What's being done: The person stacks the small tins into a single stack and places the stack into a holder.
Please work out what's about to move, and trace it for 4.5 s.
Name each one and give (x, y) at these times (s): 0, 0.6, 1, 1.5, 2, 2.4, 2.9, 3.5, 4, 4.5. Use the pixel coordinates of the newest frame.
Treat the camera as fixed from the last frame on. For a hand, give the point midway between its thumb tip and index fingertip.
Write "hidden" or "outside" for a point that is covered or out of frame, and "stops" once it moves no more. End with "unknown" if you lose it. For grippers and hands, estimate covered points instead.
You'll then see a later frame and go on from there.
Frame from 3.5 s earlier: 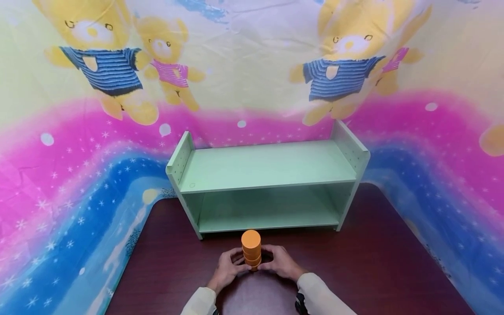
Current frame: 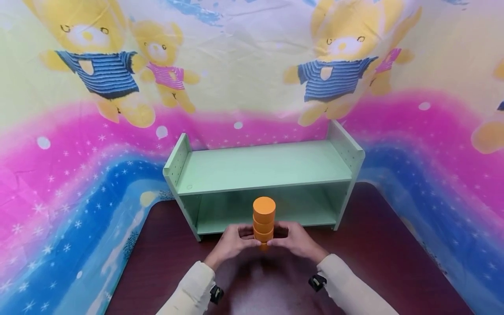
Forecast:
stack of orange tins: (264, 222) (264, 206) (265, 195) (264, 180) (263, 165) (263, 160) (263, 159) (262, 155) (261, 152) (260, 151)
left hand: (262, 236) (262, 221) (263, 212) (263, 196) (263, 182) (262, 176) (262, 174) (261, 171) (260, 167) (259, 165)
right hand: (269, 234) (269, 219) (268, 210) (269, 195) (268, 181) (268, 175) (267, 173) (267, 169) (267, 166) (266, 165)

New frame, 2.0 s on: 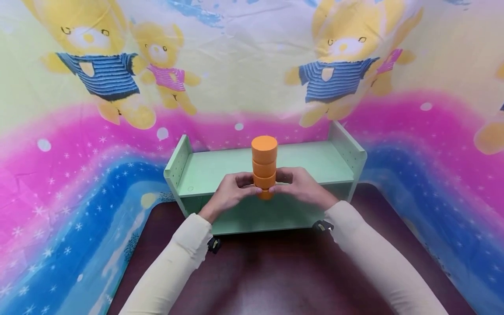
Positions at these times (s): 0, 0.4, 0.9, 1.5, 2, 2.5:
stack of orange tins: (265, 166) (264, 161) (264, 160) (263, 156) (262, 153) (261, 152)
left hand: (264, 184) (263, 177) (263, 176) (262, 172) (261, 168) (260, 166)
right hand: (270, 182) (270, 176) (268, 174) (268, 171) (268, 167) (267, 166)

